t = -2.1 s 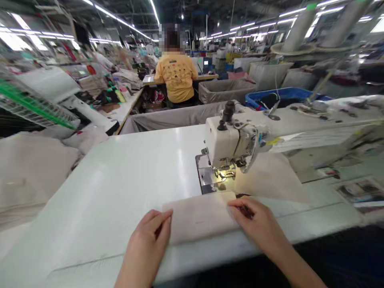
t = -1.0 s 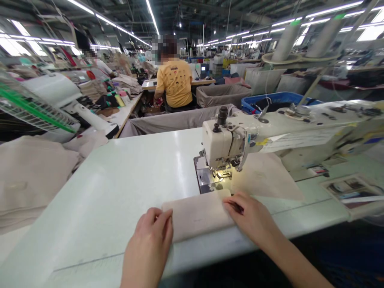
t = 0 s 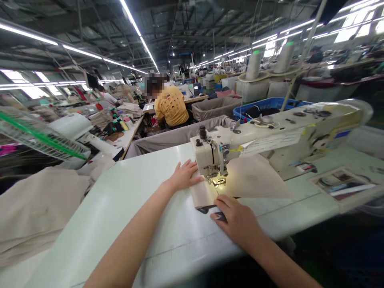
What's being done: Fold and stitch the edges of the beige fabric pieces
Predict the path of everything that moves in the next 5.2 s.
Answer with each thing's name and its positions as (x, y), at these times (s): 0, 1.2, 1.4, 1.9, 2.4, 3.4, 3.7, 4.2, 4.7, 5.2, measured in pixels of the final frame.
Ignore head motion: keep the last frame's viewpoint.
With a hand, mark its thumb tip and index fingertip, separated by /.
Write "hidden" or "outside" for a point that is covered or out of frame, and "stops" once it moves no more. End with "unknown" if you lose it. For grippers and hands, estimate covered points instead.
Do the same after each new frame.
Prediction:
beige fabric piece: (203, 189) (200, 182) (199, 179) (195, 169) (193, 169) (187, 206) (186, 199) (184, 184) (184, 185) (178, 196)
small dark thread snips: (220, 216) (221, 214) (219, 209) (218, 206) (218, 206) (224, 219) (219, 207) (218, 202) (220, 203) (222, 205)
left hand: (202, 179)/(203, 169) (214, 211)/(218, 206) (213, 205)/(216, 204) (207, 192)/(211, 188) (207, 191)/(212, 187) (217, 219)/(220, 206) (215, 208)/(218, 203) (209, 191)/(211, 187) (209, 192)/(212, 185) (204, 192)/(208, 190)
right hand: (216, 214)/(215, 209) (220, 213)/(214, 203) (216, 208)/(213, 201) (216, 206)/(211, 196) (216, 206)/(211, 197) (223, 216)/(218, 206) (218, 205)/(215, 202) (215, 201)/(213, 199) unknown

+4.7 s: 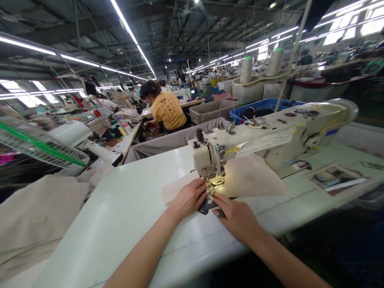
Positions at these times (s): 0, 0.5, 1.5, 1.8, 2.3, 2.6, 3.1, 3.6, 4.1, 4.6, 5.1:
beige fabric piece: (184, 187) (178, 198) (185, 213) (184, 206) (185, 204) (184, 203) (185, 203) (187, 201) (187, 193) (185, 183) (184, 182)
small dark thread snips: (220, 204) (221, 205) (229, 237) (225, 216) (222, 213) (222, 212) (222, 212) (225, 218) (219, 203) (219, 203) (219, 207)
left hand: (208, 193)/(212, 186) (203, 193)/(208, 191) (212, 221)/(216, 211) (214, 206)/(213, 193) (214, 204)/(214, 189) (214, 204)/(214, 189) (214, 203)/(214, 189) (216, 218)/(219, 208) (214, 206)/(215, 204) (209, 193)/(212, 190) (209, 194)/(212, 189)

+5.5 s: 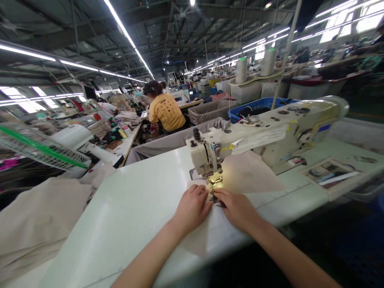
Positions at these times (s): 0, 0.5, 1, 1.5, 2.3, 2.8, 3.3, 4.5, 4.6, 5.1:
beige fabric piece: (202, 224) (217, 222) (211, 205) (208, 201) (209, 199) (199, 200) (180, 143) hidden hidden hidden
beige fabric piece: (248, 174) (248, 174) (248, 174) (248, 174) (248, 174) (248, 174) (248, 173) (205, 210) (205, 207) (201, 210)
small dark thread snips: (220, 204) (225, 213) (217, 197) (230, 200) (230, 202) (232, 203) (250, 194) (244, 209) (244, 200) (234, 204)
left hand: (211, 203)/(211, 198) (214, 210)/(216, 204) (209, 195)/(210, 195) (208, 200)/(213, 195) (214, 207)/(214, 193) (211, 231)/(211, 214) (203, 203)/(207, 195) (187, 212)/(190, 220) (187, 208)/(187, 220) (179, 214)/(172, 202)
right hand: (224, 203)/(212, 195) (230, 213)/(217, 205) (219, 197)/(211, 196) (232, 200)/(227, 201) (231, 201)/(224, 200) (230, 202)/(225, 200) (245, 193)/(241, 194) (232, 207)/(232, 197) (230, 198)/(236, 195) (224, 205)/(222, 206)

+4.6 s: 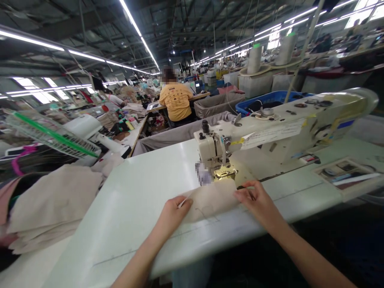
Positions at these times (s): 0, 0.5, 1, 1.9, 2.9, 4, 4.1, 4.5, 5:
beige fabric piece: (211, 199) (207, 202) (206, 203) (209, 205) (207, 202) (207, 203) (207, 203) (210, 196) (208, 183)
small dark thread snips: (251, 194) (240, 199) (242, 200) (245, 203) (243, 198) (241, 197) (239, 199) (235, 199) (225, 205)
left hand: (192, 199)/(192, 210) (184, 204)/(177, 192) (184, 210)/(191, 208) (184, 211)/(191, 209) (185, 207)/(190, 209) (186, 207)/(189, 207) (186, 208)/(187, 206) (187, 192)/(187, 199) (206, 174)/(207, 168)
right hand: (236, 192)/(242, 189) (229, 198)/(227, 199) (229, 200)/(228, 198) (231, 203)/(231, 202) (231, 194)/(230, 197) (233, 195)/(232, 200) (234, 196)/(231, 199) (230, 196)/(232, 198) (222, 203)/(219, 198)

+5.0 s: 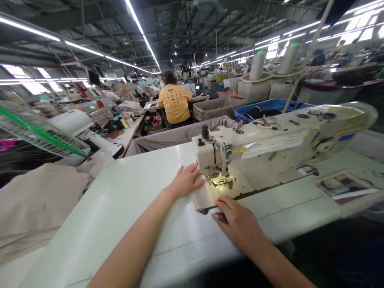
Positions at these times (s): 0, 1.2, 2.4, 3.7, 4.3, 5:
beige fabric piece: (204, 192) (203, 188) (194, 170) (177, 184) (184, 206) (184, 204)
small dark thread snips: (221, 217) (220, 212) (218, 202) (218, 202) (220, 209) (219, 208)
left hand: (203, 181)/(203, 174) (204, 180)/(204, 182) (206, 192)/(211, 191) (200, 190)/(204, 188) (208, 198)/(212, 194) (208, 199)/(212, 193)
right hand: (218, 214)/(215, 209) (217, 209)/(215, 208) (217, 201)/(211, 195) (219, 202)/(212, 196) (218, 207)/(213, 203) (218, 206)/(213, 203)

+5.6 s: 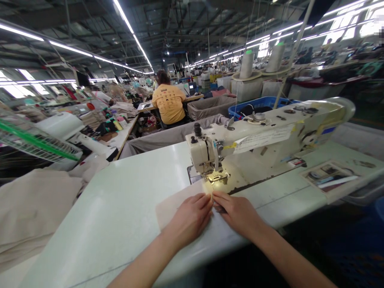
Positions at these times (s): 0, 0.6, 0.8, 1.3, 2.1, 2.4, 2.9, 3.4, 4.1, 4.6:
beige fabric piece: (183, 203) (180, 183) (179, 183) (180, 183) (183, 222) (191, 206) (193, 207) (181, 206) (181, 200) (181, 199)
small dark thread snips: (219, 208) (215, 198) (215, 201) (215, 201) (223, 199) (230, 199) (226, 228) (225, 230) (220, 209) (220, 208)
left hand: (210, 213)/(215, 206) (205, 186)/(207, 187) (203, 187)/(207, 183) (202, 189)/(207, 183) (193, 196)/(202, 195) (175, 194)/(173, 194) (174, 198)/(171, 197) (208, 213)/(211, 201) (210, 197)/(210, 185) (212, 197)/(210, 184)
right hand: (220, 208)/(210, 197) (213, 196)/(207, 192) (214, 200)/(207, 192) (215, 200)/(207, 192) (223, 198)/(216, 193) (230, 198)/(219, 192) (228, 227)/(214, 223) (232, 230)/(213, 222) (227, 210)/(211, 202) (227, 210)/(212, 201)

